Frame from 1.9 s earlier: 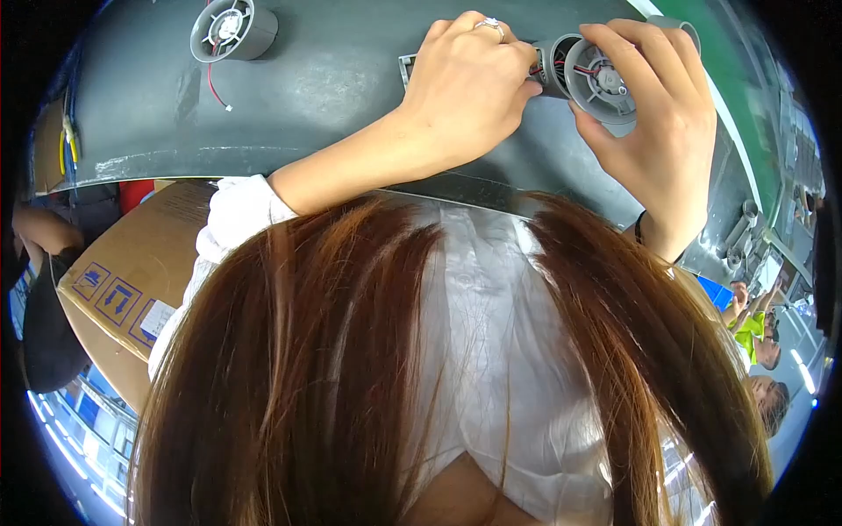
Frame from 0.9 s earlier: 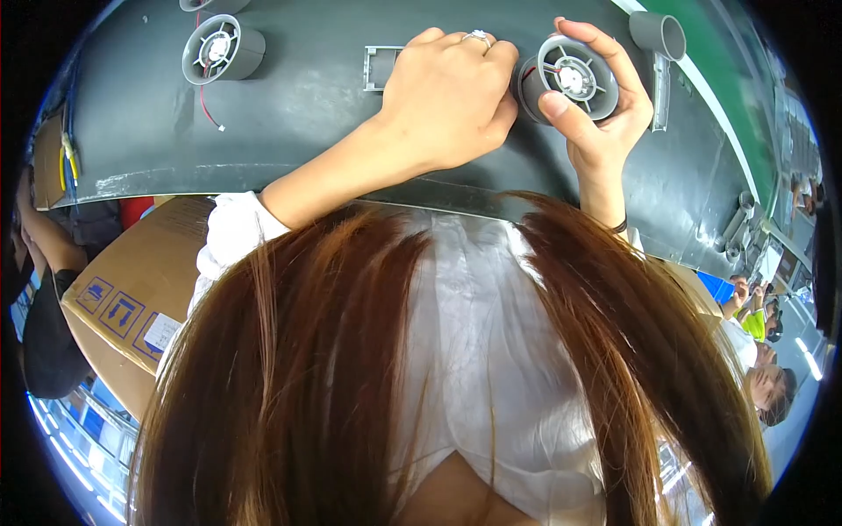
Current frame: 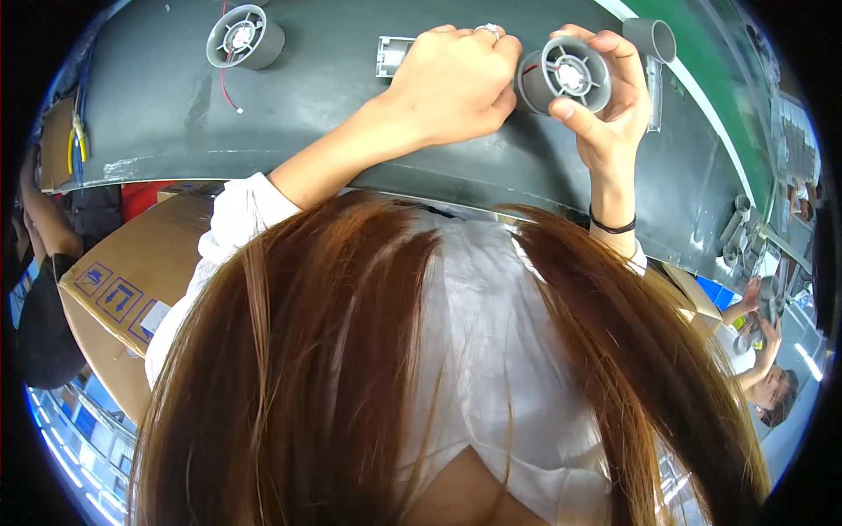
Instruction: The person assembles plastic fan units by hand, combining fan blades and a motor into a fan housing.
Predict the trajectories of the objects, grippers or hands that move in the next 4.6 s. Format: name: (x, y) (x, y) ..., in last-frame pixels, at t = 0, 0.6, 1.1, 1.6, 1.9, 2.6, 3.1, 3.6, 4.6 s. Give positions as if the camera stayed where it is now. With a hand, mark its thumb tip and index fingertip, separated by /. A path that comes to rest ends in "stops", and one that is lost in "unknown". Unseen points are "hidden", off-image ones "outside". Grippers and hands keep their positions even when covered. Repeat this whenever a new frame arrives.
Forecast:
gray fan housing with handle: (393, 58) (393, 54) (381, 69) (469, 99) (462, 90) (465, 86) (493, 100) (486, 97) (480, 120)
round gray fan motor insert: (567, 75) (558, 83) (546, 88) (518, 97) (506, 84) (486, 96) (518, 120) (519, 119) (512, 130)
left hand: (498, 80)/(495, 61) (494, 74)/(492, 59) (491, 84)/(486, 69) (454, 89)/(457, 74) (452, 94)/(465, 81) (451, 160)/(454, 143) (450, 163)/(457, 147) (443, 170)/(450, 149) (424, 164)/(433, 154)
right hand: (554, 103)/(589, 37) (538, 99)/(562, 27) (532, 97)/(559, 34) (511, 119)/(530, 53) (512, 123)/(525, 59) (476, 190)/(547, 122) (468, 189)/(539, 135) (479, 173)/(534, 123) (477, 160)/(507, 104)

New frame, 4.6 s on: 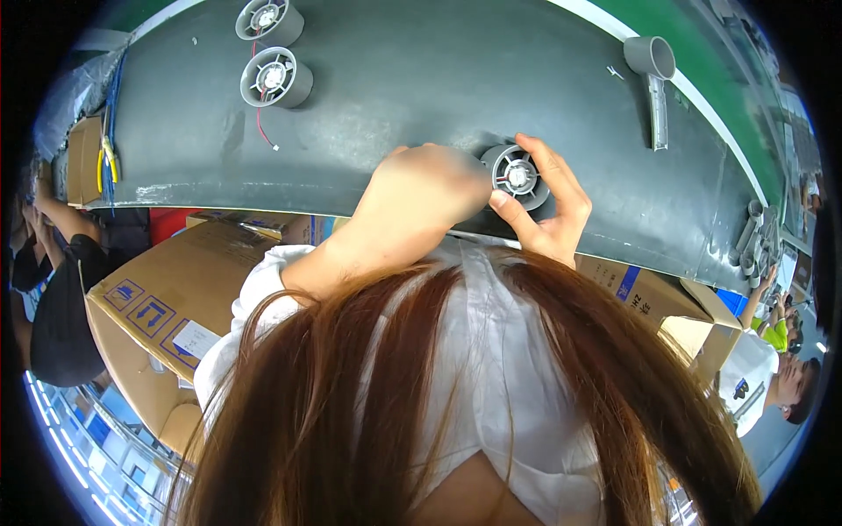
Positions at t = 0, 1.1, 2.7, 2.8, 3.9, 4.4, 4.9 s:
gray fan housing with handle: (492, 168) outside hidden hidden hidden hidden hidden
round gray fan motor insert: (518, 176) outside hidden hidden hidden hidden hidden
gray fan housing with handle: (654, 82) (654, 82) (642, 90) (627, 85) (471, 96) (475, 111) (480, 104)
left hand: (447, 198)/(455, 188) (450, 30)/(435, 14) (559, 184)/(568, 142) (548, 166)/(555, 129) (439, 126)/(439, 95) (398, 136)/(424, 93) (254, 59)/(255, 24)
right hand: (496, 192)/(521, 137) (513, 148)/(568, 107) (613, 142)/(621, 147) (588, 140)/(604, 139) (471, 120)/(491, 76) (480, 124)/(516, 82) (497, 122)/(536, 76)

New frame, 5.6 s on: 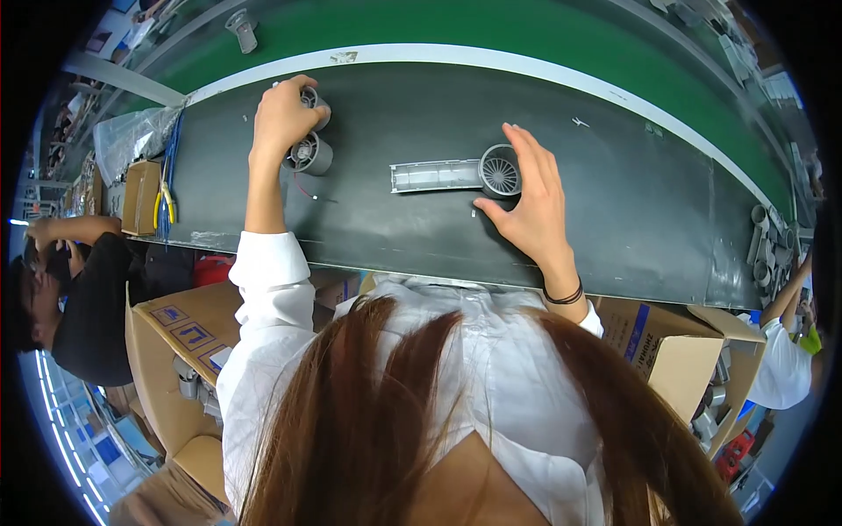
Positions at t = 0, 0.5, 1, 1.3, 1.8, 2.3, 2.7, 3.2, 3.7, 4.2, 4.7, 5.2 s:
gray fan housing with handle: (467, 174) (484, 172) (490, 176) (489, 172) (502, 167) stops
round gray fan motor insert: (311, 108) (353, 123) (400, 177) (453, 204) (504, 198) (556, 234) (544, 228) (553, 236) (556, 233) (558, 221) (544, 218) (550, 222)
left hand: (323, 110)/(313, 83) (359, 139)/(346, 79) (405, 198)/(410, 134) (454, 219)/(474, 154) (501, 222)/(533, 149) (504, 245)/(524, 192) (490, 220)/(490, 207) (480, 200)/(479, 205) (464, 180)/(484, 192) (478, 188)/(487, 201) (461, 182)/(489, 189) (468, 188)/(492, 194)
right hand: (487, 200)/(509, 130) (486, 203)/(536, 121) (483, 205)/(538, 133) (497, 202)/(519, 132) (520, 237)/(553, 151) (515, 250)/(562, 185) (511, 240)/(567, 189) (514, 248)/(554, 220) (519, 249)/(551, 230) (517, 242)/(544, 221) (509, 236)/(534, 223) (516, 236)/(542, 225)

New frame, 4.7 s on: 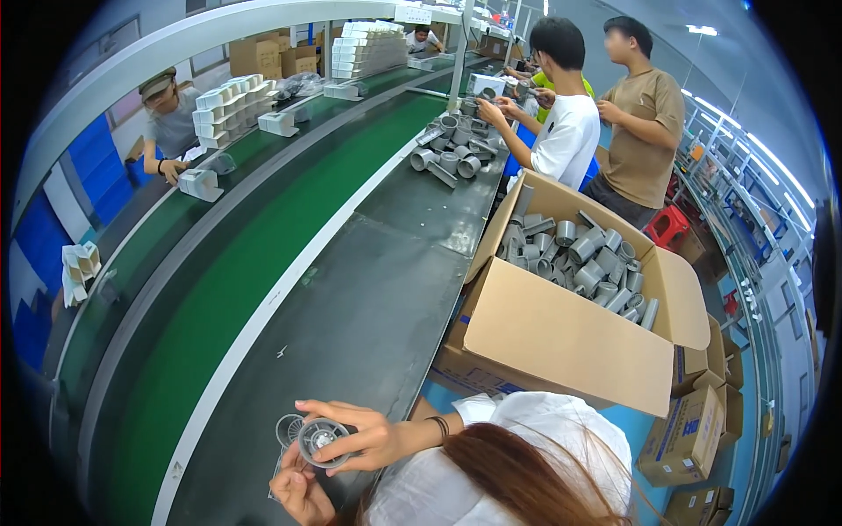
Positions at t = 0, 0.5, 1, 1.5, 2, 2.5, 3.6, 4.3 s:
round gray fan motor insert: (325, 442) (328, 439) (335, 444) (339, 448) stops
left hand: (288, 477)/(302, 459) (294, 474)/(306, 458) (298, 474)/(312, 472) (305, 481)/(315, 484) (307, 484)/(314, 482) (307, 485)/(315, 482) (312, 481)/(321, 485) (313, 473)/(317, 480)
right hand: (331, 468)/(323, 455) (332, 465)/(324, 451) (338, 470)/(329, 453) (340, 475)/(332, 458) stops

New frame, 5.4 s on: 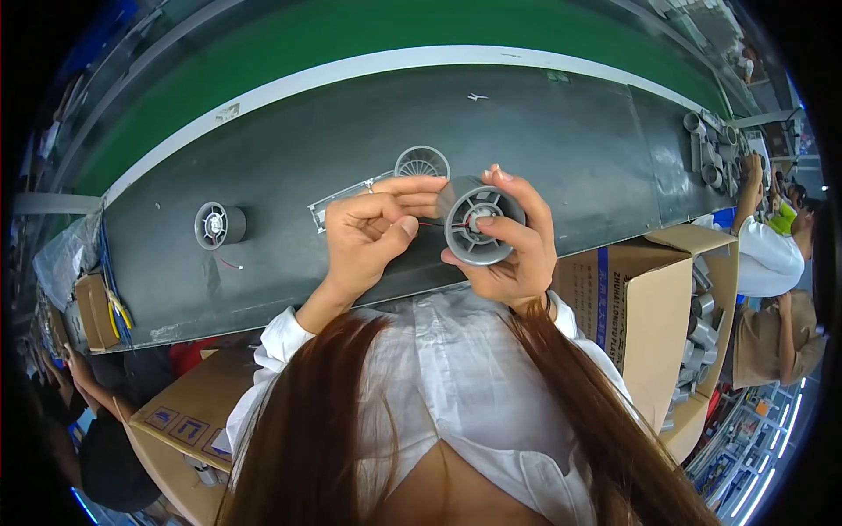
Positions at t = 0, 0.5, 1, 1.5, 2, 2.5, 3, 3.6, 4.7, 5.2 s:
gray fan housing with handle: (397, 179) (397, 179) (397, 179) (396, 182) (397, 183) (397, 187) (395, 188) (396, 188) (394, 197) (391, 201)
round gray fan motor insert: (480, 222) (462, 207) (460, 204) (465, 163) (440, 165) (425, 169) (413, 173) (421, 165) (423, 185) (415, 189)
left hand: (415, 217)/(416, 233) (405, 208)/(399, 224) (407, 201)/(403, 202) (395, 213)/(384, 175) (396, 206)/(389, 178) (401, 200)/(391, 180) (396, 194)/(393, 191) (387, 194)/(386, 194) (382, 200)/(378, 195) (377, 211)/(376, 201)
right hand: (433, 253)/(476, 217) (447, 227)/(442, 192) (450, 217)/(433, 191) (463, 183)/(439, 153) (445, 181)/(411, 158) (439, 185)/(400, 163) (423, 194)/(389, 169) (409, 192)/(405, 153) (411, 211)/(405, 158) (403, 215)/(400, 160)

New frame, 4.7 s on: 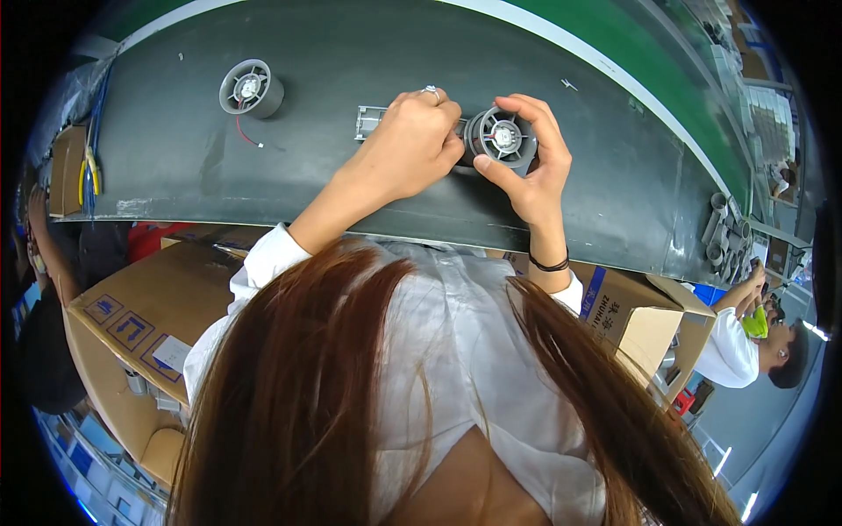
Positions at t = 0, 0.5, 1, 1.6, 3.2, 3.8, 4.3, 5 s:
gray fan housing with handle: (460, 135) (454, 138) (456, 142) (462, 141) (456, 145) (458, 144) (456, 144) (456, 156)
left hand: (448, 133)/(444, 126) (435, 142)/(439, 132) (442, 151)/(442, 143) (443, 152)/(444, 141) (435, 148)/(439, 139) (435, 153)/(437, 145) stops
right hand: (478, 156)/(496, 103) (468, 156)/(490, 102) (466, 155)/(491, 100) (466, 157)/(493, 105) (468, 157)/(489, 104) (463, 147)/(492, 100) (467, 145)/(491, 100) (459, 161)/(493, 113)

